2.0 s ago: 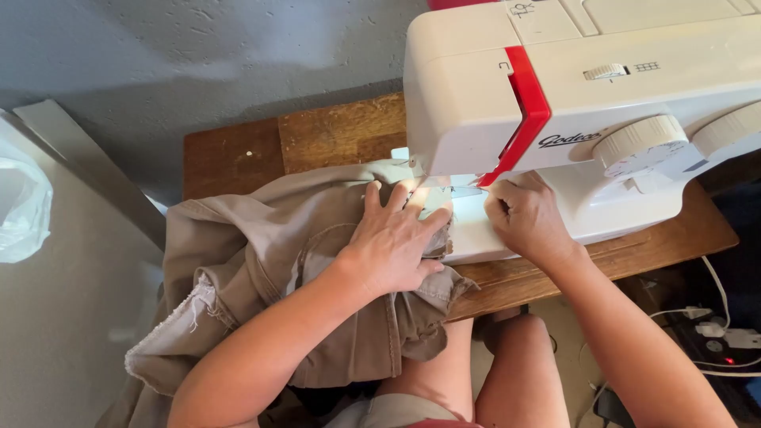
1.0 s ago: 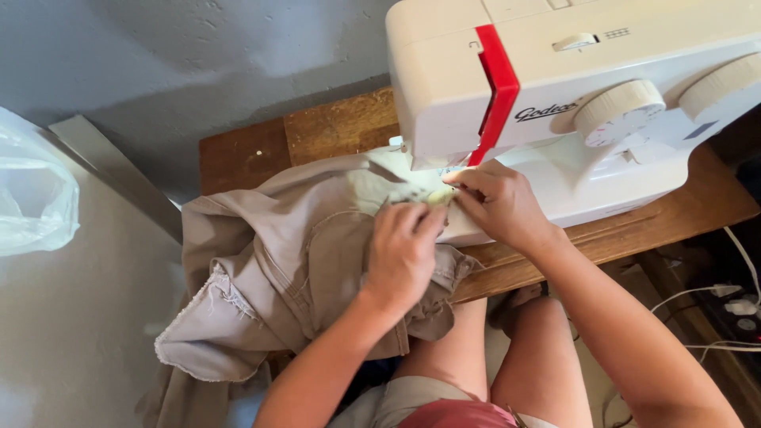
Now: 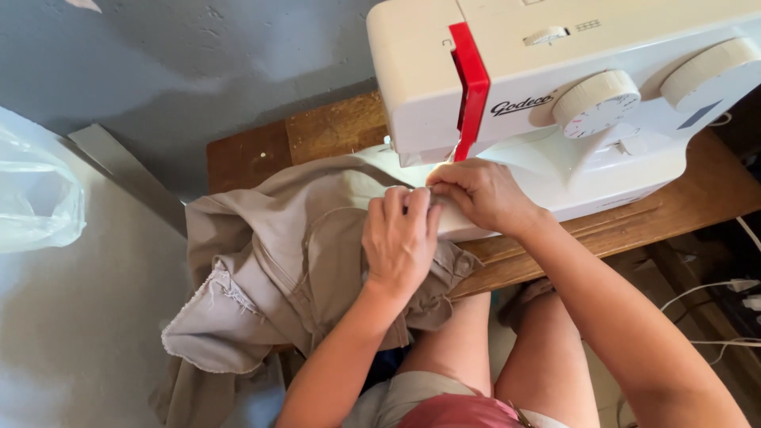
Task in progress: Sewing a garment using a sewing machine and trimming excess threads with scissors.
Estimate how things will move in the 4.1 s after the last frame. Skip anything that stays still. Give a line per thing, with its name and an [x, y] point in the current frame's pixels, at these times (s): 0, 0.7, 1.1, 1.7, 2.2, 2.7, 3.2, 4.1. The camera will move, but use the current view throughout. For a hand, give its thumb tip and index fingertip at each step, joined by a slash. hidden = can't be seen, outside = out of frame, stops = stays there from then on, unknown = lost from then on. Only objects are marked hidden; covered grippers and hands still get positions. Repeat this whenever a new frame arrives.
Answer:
left hand: [442, 203]/[420, 203] [400, 195]/[397, 200] [401, 190]/[399, 191] [406, 199]/[401, 200] [435, 208]/[411, 179] [423, 204]/[406, 179] [430, 236]/[430, 205] [439, 229]/[425, 190]
right hand: [435, 184]/[433, 184] [429, 173]/[429, 179] [449, 187]/[437, 180] [438, 188]/[438, 179] [436, 183]/[446, 182] [436, 185]/[433, 181] [454, 197]/[443, 200] [450, 193]/[440, 194]

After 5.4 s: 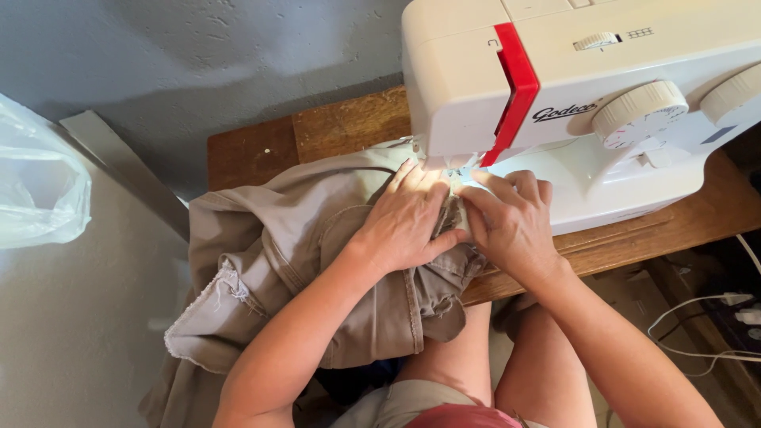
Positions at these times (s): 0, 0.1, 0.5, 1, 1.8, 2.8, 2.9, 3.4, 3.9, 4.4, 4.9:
left hand: [471, 236]/[442, 204] [474, 236]/[445, 205] [452, 229]/[445, 213] [437, 211]/[439, 208] [439, 194]/[437, 195] [441, 193]/[434, 197] [440, 193]/[432, 197] [439, 190]/[434, 189] [442, 192]/[433, 195] [439, 193]/[428, 194] [438, 201]/[430, 199]
right hand: [465, 198]/[462, 195] [465, 198]/[464, 195] [468, 199]/[470, 198] [468, 201]/[469, 202] [473, 196]/[474, 200] [519, 164]/[521, 156] [526, 173]/[529, 165] [524, 142]/[528, 139] [652, 183]/[687, 161] [610, 200]/[645, 171] [612, 196]/[645, 172]

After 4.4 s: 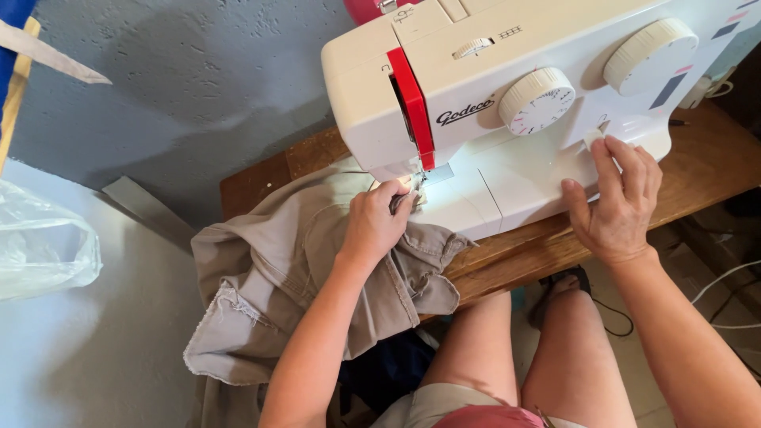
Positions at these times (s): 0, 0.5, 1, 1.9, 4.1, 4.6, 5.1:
khaki trousers: [316, 266] [316, 265] [329, 238] [375, 259] [300, 275] [287, 282] [276, 279]
left hand: [413, 196]/[404, 199] [413, 204]/[404, 204] [405, 201]/[400, 200] [410, 197]/[405, 175] [396, 218]/[381, 208] [373, 218]/[369, 191] [358, 222]/[354, 195]
right hand: [570, 177]/[597, 144] [573, 173]/[598, 144] [577, 174]/[618, 133] [474, 125]/[460, 118] unknown

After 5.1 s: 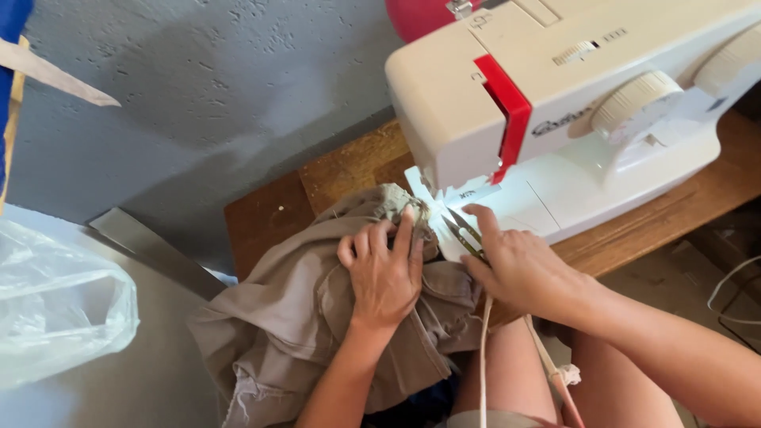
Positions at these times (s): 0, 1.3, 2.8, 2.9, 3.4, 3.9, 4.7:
khaki trousers: [333, 311] [325, 295] [325, 290] [325, 291] [324, 288] [322, 291] [321, 295]
thread snips on a cord: [466, 235] [439, 222] [451, 233] [458, 236] [450, 251] [444, 241] [437, 226]
left hand: [420, 240]/[411, 210] [412, 246]/[406, 214] [408, 244]/[400, 214] [408, 243]/[400, 214] [407, 243]/[400, 214] [405, 246]/[398, 216] [395, 252]/[392, 225]
right hand: [465, 260]/[470, 218] [442, 228]/[463, 232] [461, 251]/[475, 252] [461, 248]/[460, 252] [445, 226]/[439, 254] [442, 221]/[436, 250] [434, 206]/[428, 238]

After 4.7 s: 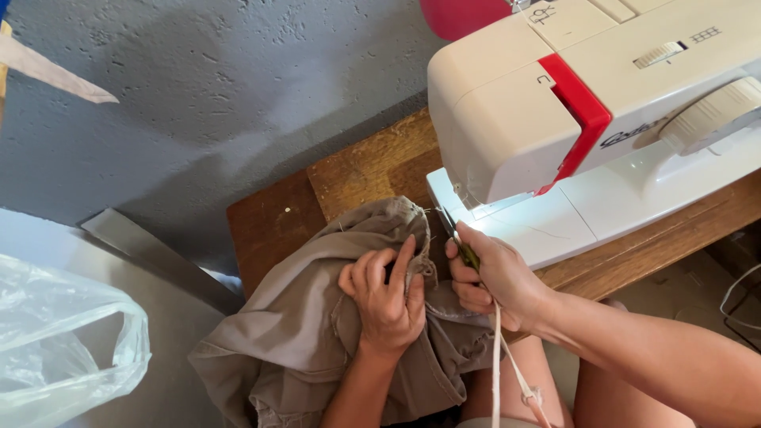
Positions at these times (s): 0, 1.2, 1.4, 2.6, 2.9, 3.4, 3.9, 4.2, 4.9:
khaki trousers: [337, 321] outside outside outside outside outside outside outside outside
left hand: [417, 274]/[413, 243] outside outside outside outside outside outside outside/[617, 417] outside
right hand: [458, 223]/[451, 258] outside outside unknown

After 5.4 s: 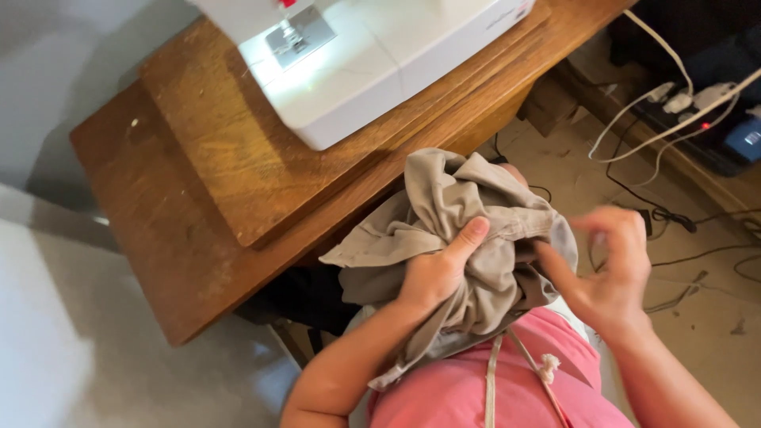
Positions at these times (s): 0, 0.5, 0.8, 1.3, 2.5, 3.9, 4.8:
khaki trousers: [449, 238] [481, 227] [474, 229] [470, 233] [471, 238] [480, 240] [488, 243]
thread snips on a cord: hidden hidden [615, 307] [559, 254] [566, 262] [580, 267] [589, 273]
left hand: [484, 219]/[487, 227] [523, 212]/[503, 199] [515, 215]/[509, 202] [520, 226]/[508, 209] [531, 237]/[522, 222] [537, 238]/[530, 222] [553, 246]/[543, 235]
right hand: [544, 241]/[576, 228] [495, 334]/[489, 313] [604, 320]/[585, 322] [572, 265]/[568, 249] [567, 269]/[592, 273] [577, 275]/[579, 265] [580, 283]/[587, 286]

